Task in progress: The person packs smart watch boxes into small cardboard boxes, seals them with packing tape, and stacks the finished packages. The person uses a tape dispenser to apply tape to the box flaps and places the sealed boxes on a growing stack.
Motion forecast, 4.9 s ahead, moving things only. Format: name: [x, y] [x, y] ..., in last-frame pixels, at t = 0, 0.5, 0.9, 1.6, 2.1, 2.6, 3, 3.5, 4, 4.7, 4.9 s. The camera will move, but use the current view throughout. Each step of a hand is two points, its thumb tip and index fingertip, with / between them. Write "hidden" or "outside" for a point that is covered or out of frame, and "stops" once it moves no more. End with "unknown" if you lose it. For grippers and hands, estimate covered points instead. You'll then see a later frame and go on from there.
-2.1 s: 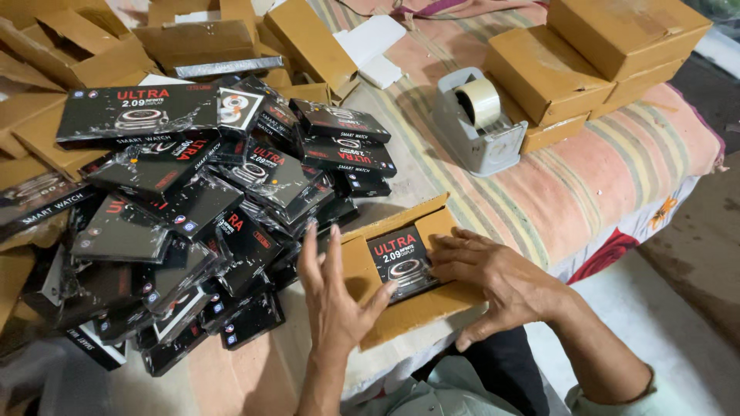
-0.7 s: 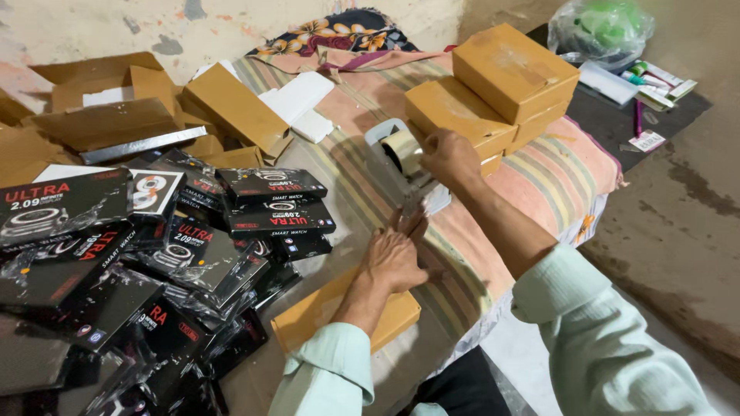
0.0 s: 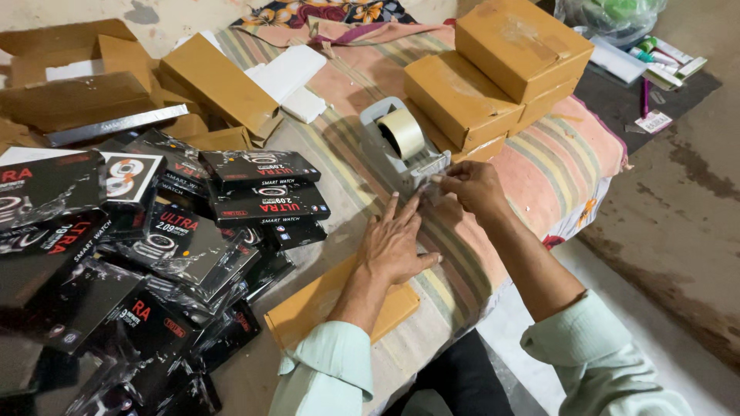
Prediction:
strip of clear tape: [430, 173] [429, 172] [441, 224] [333, 324] [339, 315] [331, 320] [325, 324] hidden hidden hidden hidden
left hand: [438, 261]/[415, 212] [437, 258]/[414, 211] [440, 257]/[401, 211] [361, 371]/[292, 337] [355, 364]/[291, 331] [352, 381]/[298, 338] [342, 373]/[290, 333] [315, 297]/[307, 300] [311, 303]/[298, 306] [303, 292]/[297, 301] [310, 296]/[291, 285]
right hand: [436, 178]/[442, 179] [432, 184]/[441, 190] [452, 226]/[452, 231] [339, 304]/[297, 271] [337, 315]/[337, 248] [292, 314]/[289, 265] [321, 283]/[330, 238] [322, 293]/[335, 272] [319, 297]/[330, 264] stops

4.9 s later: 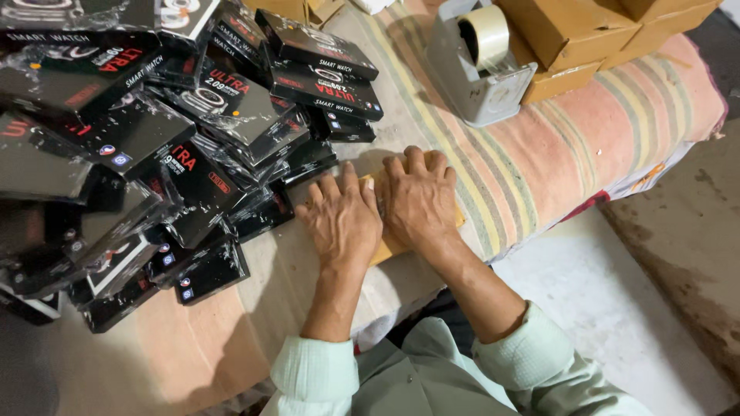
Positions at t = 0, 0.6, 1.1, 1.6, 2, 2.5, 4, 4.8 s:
small brown cardboard box: [390, 211] [382, 208] [377, 193] [373, 195] [375, 206] [373, 207] stops
left hand: [367, 184]/[348, 171] [376, 228]/[354, 193] [364, 190]/[347, 155] [366, 188]/[344, 154] [361, 176]/[337, 181] [339, 162]/[332, 178] [381, 209]/[328, 182] [381, 256]/[351, 213]
right hand: [378, 185]/[392, 161] [385, 222]/[385, 176] [372, 186]/[376, 144] [372, 163]/[378, 145] [375, 164]/[383, 151] [376, 147]/[390, 153] [373, 174]/[416, 144] [390, 224]/[402, 179]

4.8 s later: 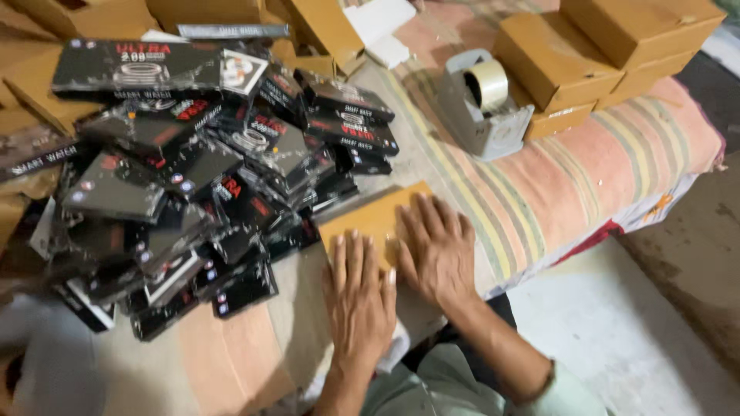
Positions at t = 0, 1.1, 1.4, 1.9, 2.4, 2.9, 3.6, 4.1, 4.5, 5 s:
small brown cardboard box: [385, 231] [382, 248] [388, 242] [415, 217] [407, 242] [384, 221] [387, 229] [383, 229] [375, 227] [376, 222]
left hand: [392, 268]/[366, 232] [349, 211]/[342, 224] [342, 213]/[337, 220] [401, 236]/[365, 214] [387, 205]/[363, 177] [367, 203]/[348, 200] [360, 199]/[347, 205] [367, 222]/[348, 199] [380, 266]/[351, 236] [365, 243]/[349, 221]
right hand: [399, 242]/[408, 203] [383, 202]/[397, 202] [401, 239]/[430, 204] [401, 186]/[413, 149] [438, 233]/[442, 200] [378, 200]/[399, 180] [392, 194]/[408, 187] [379, 218]/[393, 182] [385, 254]/[400, 206] [396, 229]/[410, 195]

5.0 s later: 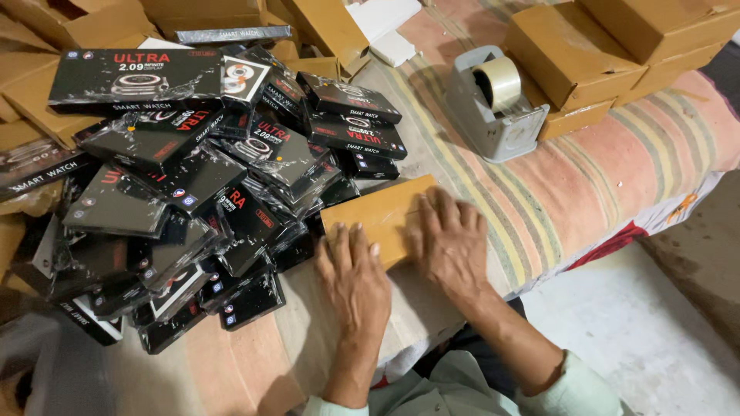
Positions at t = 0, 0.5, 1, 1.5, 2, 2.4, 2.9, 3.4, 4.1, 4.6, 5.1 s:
small brown cardboard box: [387, 225] [398, 227] [393, 238] [453, 238] [576, 31] [574, 22] stops
small brown cardboard box: [210, 14] [210, 14] [210, 14] [210, 14] [210, 14] [210, 14] [210, 14] outside [376, 234] [375, 267] [372, 249]
left hand: [375, 247]/[358, 224] [379, 203]/[362, 191] [375, 201]/[354, 210] [345, 240]/[346, 240] [360, 249]/[350, 242] [364, 252]/[351, 245] [366, 254]/[359, 251] [377, 255]/[362, 253] [293, 274]/[313, 265] [340, 279]/[295, 252] [381, 278]/[280, 232]
right hand: [408, 231]/[422, 195] [400, 183]/[410, 178] [397, 238]/[391, 195] [500, 295]/[481, 206] [555, 65]/[599, 3] [513, 63]/[559, 13] [276, 52]/[268, 42] outside [480, 242]/[473, 231] [395, 139]/[405, 132] [311, 99]/[342, 88]

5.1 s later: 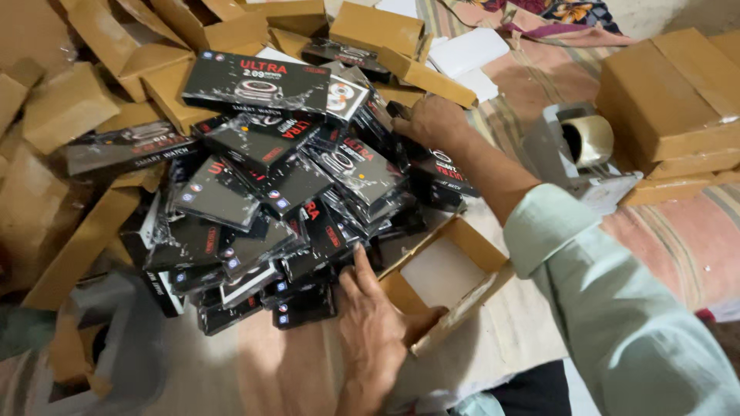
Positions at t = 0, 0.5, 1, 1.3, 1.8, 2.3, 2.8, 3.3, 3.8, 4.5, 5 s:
small brown cardboard box: [439, 277] [451, 277] [444, 275] [444, 281] [422, 294] [425, 280] [453, 279] [458, 282] [464, 273] [454, 267] [464, 256]
black smart watch box: [430, 129] [440, 145] [437, 161] [510, 143] [436, 272] [433, 286] [452, 281] [452, 281] hidden hidden hidden
left hand: [440, 307]/[351, 243] [414, 320]/[425, 289] [413, 361]/[409, 314] [412, 354]/[400, 317] [396, 348]/[387, 314] [391, 342]/[385, 300] [394, 324]/[413, 318] [413, 304]/[423, 264] [470, 305]/[421, 260] [543, 289]/[552, 223] [570, 268]/[577, 213]
right hand: [394, 122]/[422, 116] [440, 177]/[412, 127] [465, 192]/[435, 131] [519, 236]/[521, 63] [471, 314]/[390, 230] [471, 317]/[443, 262] [509, 312]/[502, 289] [497, 297]/[497, 258] [504, 275]/[519, 233] [620, 208]/[614, 206] [614, 161]/[621, 152]

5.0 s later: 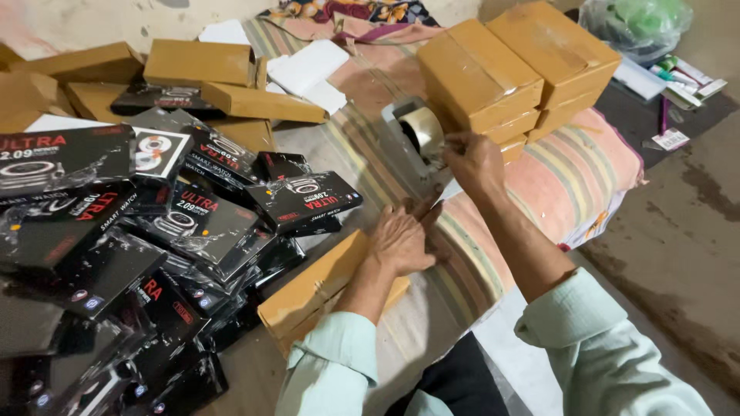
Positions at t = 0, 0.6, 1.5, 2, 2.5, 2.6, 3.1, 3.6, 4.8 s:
small brown cardboard box: [330, 291] [330, 291] [330, 291] [323, 314] [314, 310] [315, 309] [320, 308] [318, 305] [311, 308]
strip of clear tape: [439, 154] [454, 165] [456, 235] [321, 319] [323, 308] [321, 306] [331, 304] stops
left hand: [442, 261]/[435, 206] [441, 255]/[422, 220] [401, 251]/[371, 223] [352, 335]/[285, 308] [350, 331]/[301, 298] [350, 331]/[303, 297] [350, 329]/[304, 298] [349, 326]/[301, 296] [318, 321]/[287, 311]
right hand: [449, 150]/[453, 140] [468, 171]/[468, 172] [463, 224]/[453, 221] [333, 299]/[288, 256] [327, 293]/[313, 254] [327, 296]/[320, 254] [332, 295]/[339, 267] [355, 214]/[383, 190] [359, 280]/[345, 236]

